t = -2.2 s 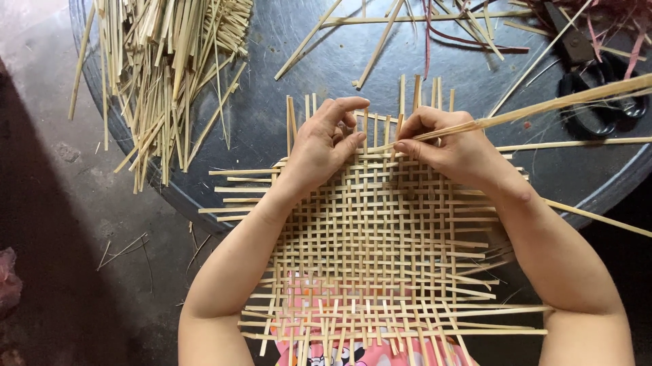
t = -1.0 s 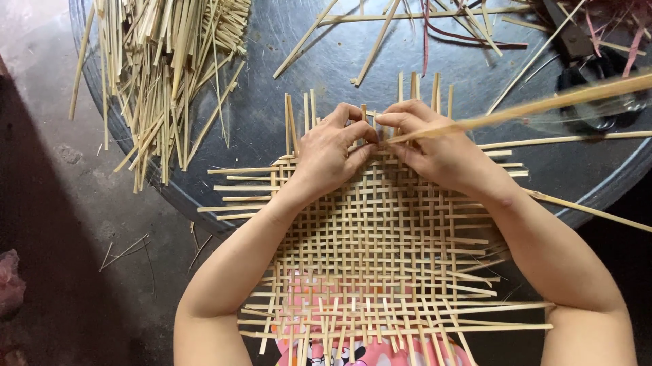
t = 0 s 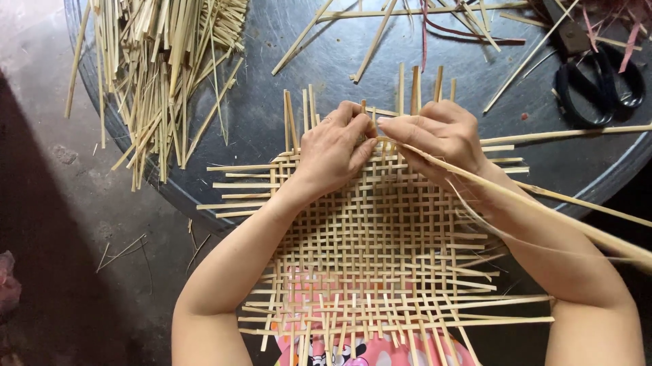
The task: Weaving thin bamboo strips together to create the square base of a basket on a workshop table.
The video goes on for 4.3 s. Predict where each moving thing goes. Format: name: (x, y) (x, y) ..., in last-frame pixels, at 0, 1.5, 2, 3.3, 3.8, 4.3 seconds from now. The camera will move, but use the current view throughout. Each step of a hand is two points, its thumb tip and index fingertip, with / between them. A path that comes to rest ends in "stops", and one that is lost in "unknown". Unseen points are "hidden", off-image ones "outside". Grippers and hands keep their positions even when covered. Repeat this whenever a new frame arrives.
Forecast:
long bamboo weaving strip: (438, 163) (489, 112) (496, 135) (492, 138) stops
left hand: (376, 142)/(371, 139) (372, 139)/(382, 126) (342, 117)/(355, 102) (261, 87)/(261, 75) (263, 88)/(265, 76) (263, 87)/(266, 76)
right hand: (396, 141)/(376, 126) (443, 194)/(438, 191) (420, 136)/(410, 138) (416, 146)/(405, 136) stops

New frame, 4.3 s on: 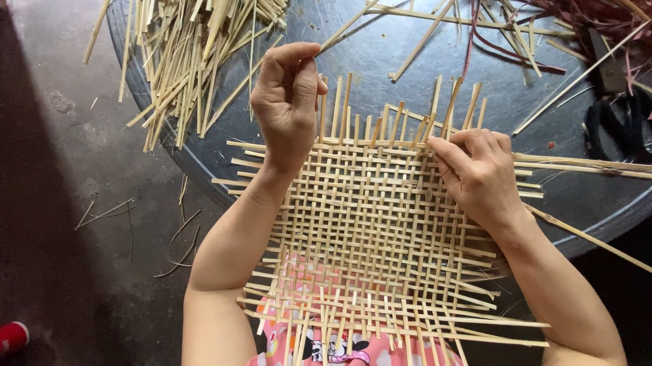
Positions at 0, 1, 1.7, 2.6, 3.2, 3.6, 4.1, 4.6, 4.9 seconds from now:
woven bamboo lattice: (369, 229) (369, 229) (370, 229) (369, 229) (368, 228) (369, 224) (380, 222) stops
left hand: (308, 64)/(315, 52) (312, 66)/(319, 54) (312, 67)/(320, 56) (313, 65)/(320, 55) (315, 66)/(322, 57) (347, 80)/(355, 70) (402, 139)/(410, 132) (407, 145)/(411, 140) (408, 148)/(412, 139)
right hand: (436, 155)/(431, 140) (437, 156)/(431, 141) (435, 156)/(431, 142) (436, 156)/(431, 141) (436, 155)/(430, 140) (436, 147)/(426, 139) (436, 141)/(429, 134) (439, 145)/(429, 141) (444, 142)/(430, 142)

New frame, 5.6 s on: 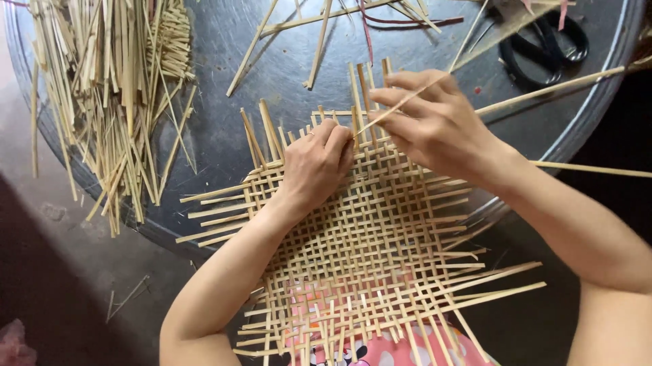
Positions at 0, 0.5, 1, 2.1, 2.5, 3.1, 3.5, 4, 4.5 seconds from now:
long bamboo weaving strip: (444, 75) (425, 79) (396, 59) (401, 90) (398, 84) (397, 60) (395, 61) (402, 59) (402, 66)
left hand: (351, 137)/(345, 142) (355, 141)/(348, 145) (351, 143)/(344, 148) (350, 139)/(346, 139) (351, 142)/(357, 131) (355, 141)/(358, 134) (354, 141)/(354, 133) stops
right hand: (384, 122)/(376, 120) (360, 133)/(362, 131) (350, 92)/(350, 78) (392, 101)/(401, 101) (382, 146)/(353, 139) (391, 123)/(378, 111) (379, 95)/(373, 85) (399, 109)/(400, 108) (410, 104)/(393, 86)

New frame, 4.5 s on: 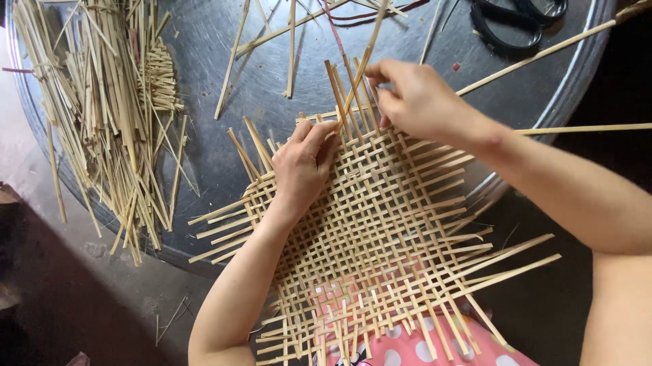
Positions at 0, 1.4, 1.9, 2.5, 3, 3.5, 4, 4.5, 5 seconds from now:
long bamboo weaving strip: (368, 55) (359, 51) (355, 49) (347, 107) (362, 54) (356, 54) (368, 79) (389, 73) (391, 65)
left hand: (337, 137)/(336, 127) (336, 136)/(333, 127) (333, 136)/(330, 127) (335, 136)/(332, 126) (338, 138)/(334, 127) (336, 137)/(333, 127) (335, 138)/(334, 130) (336, 139)/(333, 135) (352, 156)/(330, 132)
right hand: (381, 90)/(365, 76) (368, 88)/(382, 94) (359, 64)/(360, 70) (345, 86)/(355, 104) (371, 80)/(366, 88) (350, 66)/(348, 66) (363, 89)/(367, 86) (384, 80)/(392, 84) (412, 71)/(416, 85)

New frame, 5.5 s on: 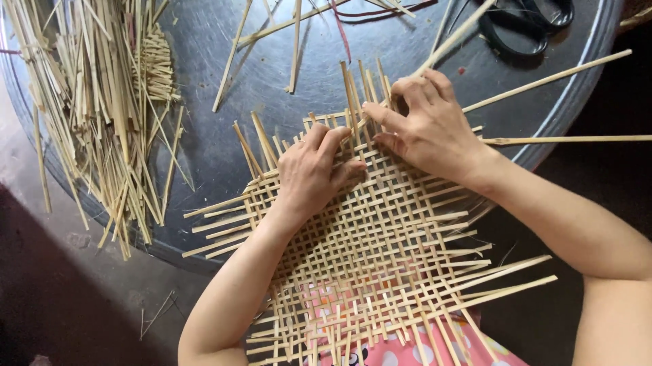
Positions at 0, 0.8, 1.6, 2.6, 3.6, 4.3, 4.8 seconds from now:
long bamboo weaving strip: (420, 73) (449, 90) (446, 95) (443, 103) (446, 116) (434, 122) (425, 122)
left hand: (367, 165)/(345, 133) (361, 157)/(354, 136) (360, 156)/(351, 144) (370, 174)/(354, 145) (375, 181)/(365, 145) (288, 191)/(288, 170) (329, 193)/(323, 168)
right hand: (371, 138)/(368, 106) (377, 134)/(367, 121) (372, 133)/(373, 130) (375, 132)/(383, 130) (383, 138)/(389, 140) (371, 192)/(365, 154) (363, 191)/(356, 148)

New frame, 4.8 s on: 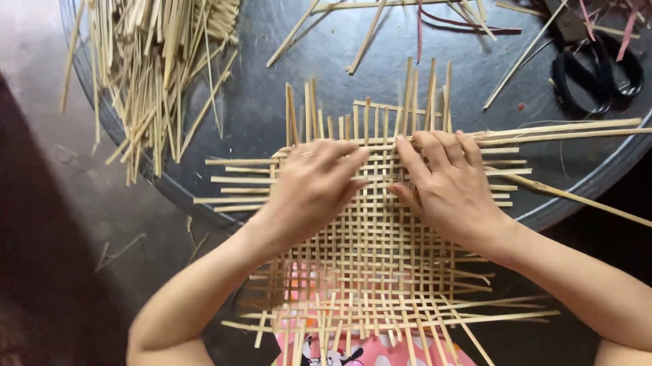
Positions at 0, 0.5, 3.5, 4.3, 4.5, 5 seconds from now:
woven bamboo lattice: (365, 230) (358, 231) (344, 232) (359, 230) (360, 242) (360, 242)
long bamboo weaving strip: (481, 135) (473, 138) (469, 145) stops
left hand: (364, 176)/(368, 149) (383, 173)/(377, 144) (250, 156)/(256, 136) (282, 108)/(285, 94) (274, 121)/(281, 120) (261, 111)/(266, 111)
right hand: (392, 186)/(400, 141) (381, 178)/(390, 138) (485, 314)/(489, 267) (300, 206)/(293, 163) (324, 187)/(321, 146) (369, 154)/(367, 109)

